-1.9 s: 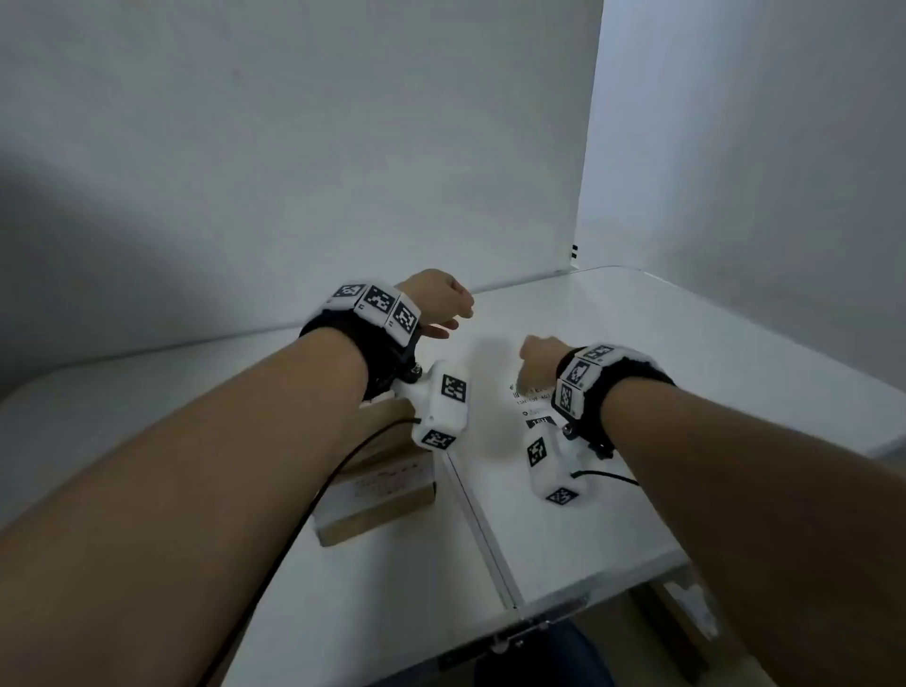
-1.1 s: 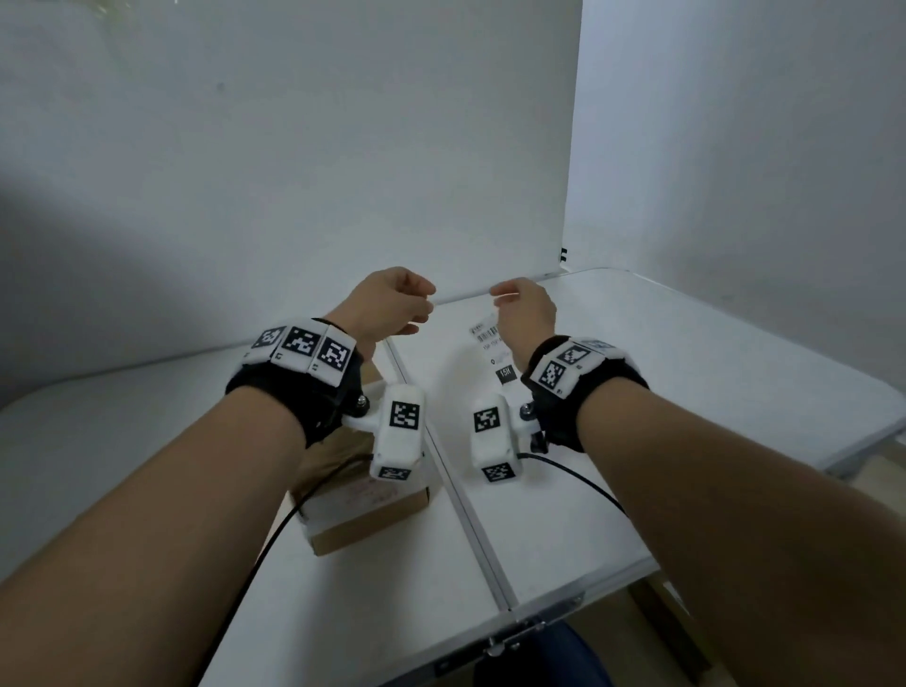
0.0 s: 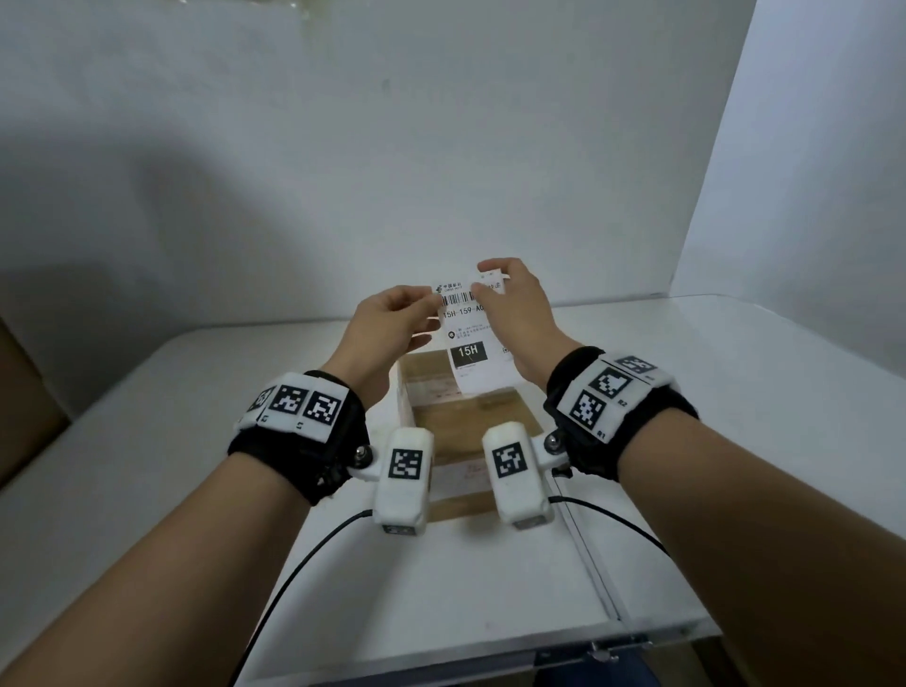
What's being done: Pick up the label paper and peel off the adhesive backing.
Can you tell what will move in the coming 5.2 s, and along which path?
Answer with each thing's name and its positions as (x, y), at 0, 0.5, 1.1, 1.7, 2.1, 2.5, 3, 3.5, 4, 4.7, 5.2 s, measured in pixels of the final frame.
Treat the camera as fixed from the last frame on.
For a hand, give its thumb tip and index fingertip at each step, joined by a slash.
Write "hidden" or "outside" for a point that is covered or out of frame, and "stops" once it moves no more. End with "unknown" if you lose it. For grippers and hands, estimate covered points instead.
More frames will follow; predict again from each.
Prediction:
white printed shipping label: (476, 333) (472, 341) (446, 323) (445, 338) (446, 335) (448, 339) (457, 339) (458, 348) (467, 356) (458, 335) (488, 379)
left hand: (440, 297)/(443, 298) (425, 305)/(431, 311) (435, 316)/(446, 316) (428, 310)/(437, 315) (430, 316)/(439, 322) (427, 320)/(433, 324) (439, 322)/(449, 327) (440, 318)/(451, 322) (445, 327)/(449, 333) (428, 317)/(420, 321) (462, 312)/(449, 332)
right hand: (478, 284)/(477, 265) (469, 297)/(478, 264) (452, 307)/(437, 304) (440, 309)/(437, 307) (446, 311)/(439, 309) (440, 315)/(435, 312) (456, 319)/(443, 316) (445, 311)/(444, 311) (453, 322)/(449, 326) (475, 323)/(470, 319) (459, 300)/(461, 326)

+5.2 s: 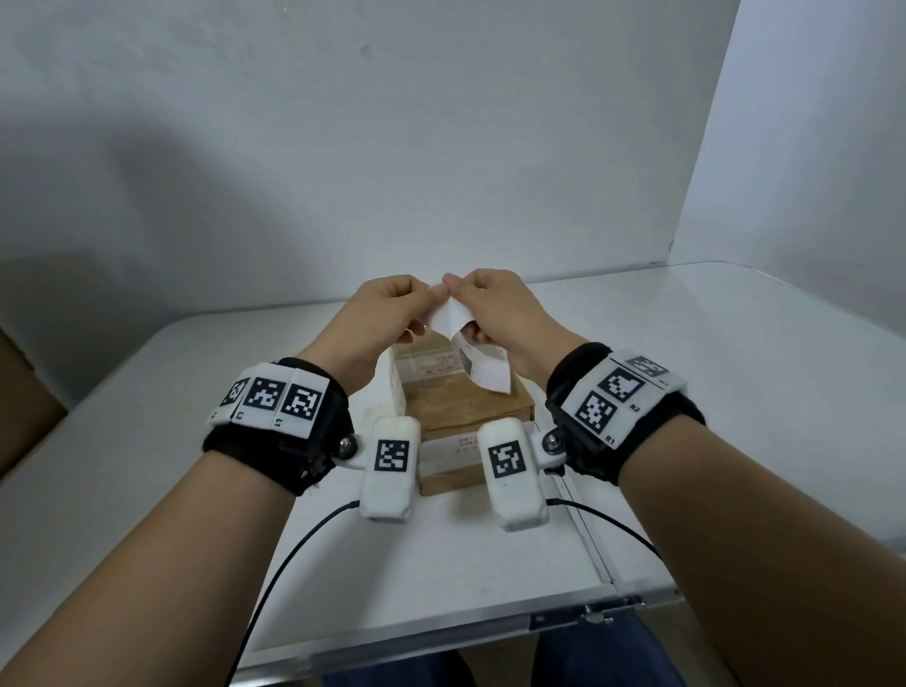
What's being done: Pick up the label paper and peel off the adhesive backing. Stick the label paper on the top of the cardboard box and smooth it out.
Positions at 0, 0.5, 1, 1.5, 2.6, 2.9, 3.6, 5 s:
white printed shipping label: (478, 351) (471, 302) (498, 303) (511, 295) (448, 272) (445, 299) (468, 322) (465, 347)
white label backing paper: (392, 370) (393, 307) (346, 331) (330, 365) stops
left hand: (449, 284)/(437, 306) (358, 301)/(350, 310) (317, 334)/(311, 338) (302, 325)/(276, 307) (430, 283)/(423, 280) (416, 304)/(416, 295) (455, 334)/(460, 320) (455, 387)/(459, 380)
right hand: (446, 271)/(449, 299) (512, 283)/(509, 299) (526, 301)/(519, 300) (536, 284)/(528, 283) (480, 273)/(460, 266) (477, 298)/(459, 285) (484, 305)/(465, 300) (471, 342)/(462, 313)

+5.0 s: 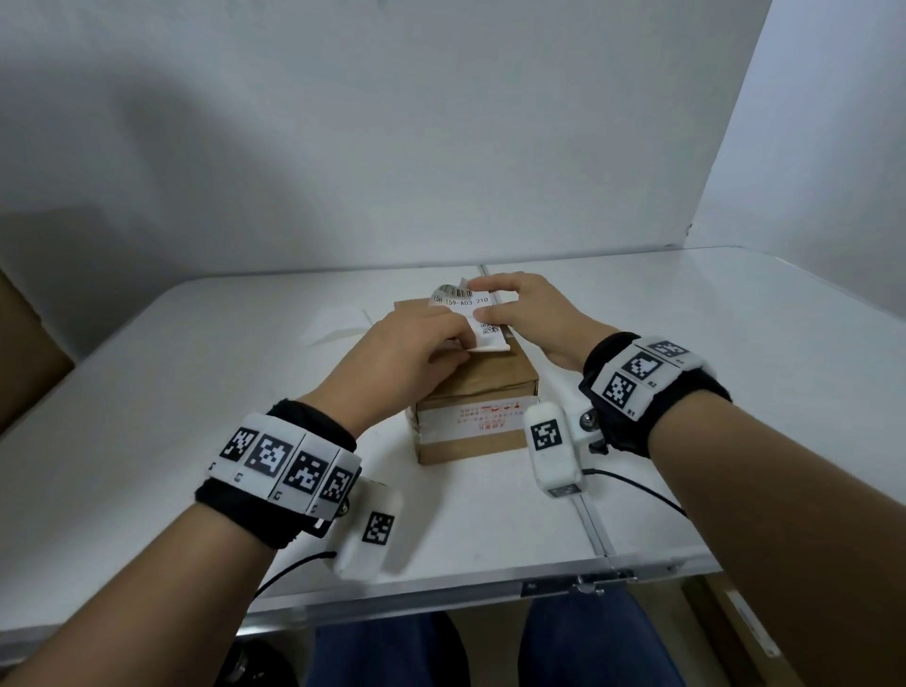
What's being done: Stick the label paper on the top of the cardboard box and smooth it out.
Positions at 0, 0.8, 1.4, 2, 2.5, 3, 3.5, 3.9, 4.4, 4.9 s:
white printed shipping label: (471, 317) (468, 317) (466, 325) (469, 334) (468, 335) (457, 338) (458, 340) (456, 340) stops
left hand: (460, 356)/(464, 350) (460, 351)/(464, 348) (454, 359)/(468, 357) (465, 359)/(467, 366) (452, 349)/(462, 335) (445, 358)/(448, 335) (443, 360)/(448, 337) (442, 356)/(446, 331) (444, 362)/(417, 318) (451, 359)/(430, 315)
right hand: (478, 313)/(470, 283) (472, 307)/(460, 288) (470, 316)/(458, 298) (468, 321)/(465, 305) (478, 310)/(476, 309) (478, 338)/(458, 330) (482, 323)/(459, 307) (481, 325)/(473, 304) (430, 316)/(414, 324) (430, 314)/(417, 306)

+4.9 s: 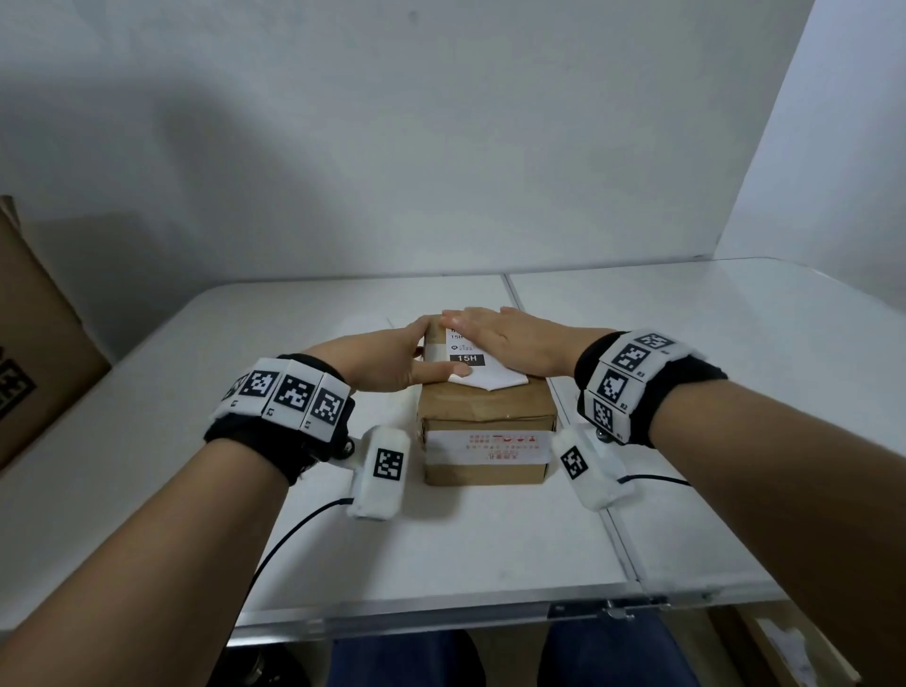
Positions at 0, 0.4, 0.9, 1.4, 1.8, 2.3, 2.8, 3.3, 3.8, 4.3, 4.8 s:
white printed shipping label: (478, 356) (481, 353) (485, 348) (486, 348) (488, 324) (490, 316) (490, 316) (485, 316) (491, 315) (495, 321) (495, 321)
small taped cardboard box: (486, 402) (486, 402) (486, 402) (489, 395) (492, 367) stops
left hand: (479, 371)/(456, 325) (462, 370)/(456, 331) (460, 382)/(443, 325) (481, 427)/(462, 322) (492, 393)/(464, 306) (504, 378)/(484, 314) (506, 383)/(480, 315) (496, 388)/(477, 302) (476, 375)/(445, 305) (497, 389)/(473, 317) (501, 389)/(476, 309)
right hand: (457, 324)/(443, 316) (465, 322)/(451, 312) (487, 297)/(469, 296) (494, 311)/(475, 312) (515, 321)/(493, 315) (522, 334)/(507, 330) (520, 353)/(529, 364) (489, 322)/(484, 309) (464, 358)/(462, 321) (483, 355)/(471, 339) (516, 342)/(520, 363)

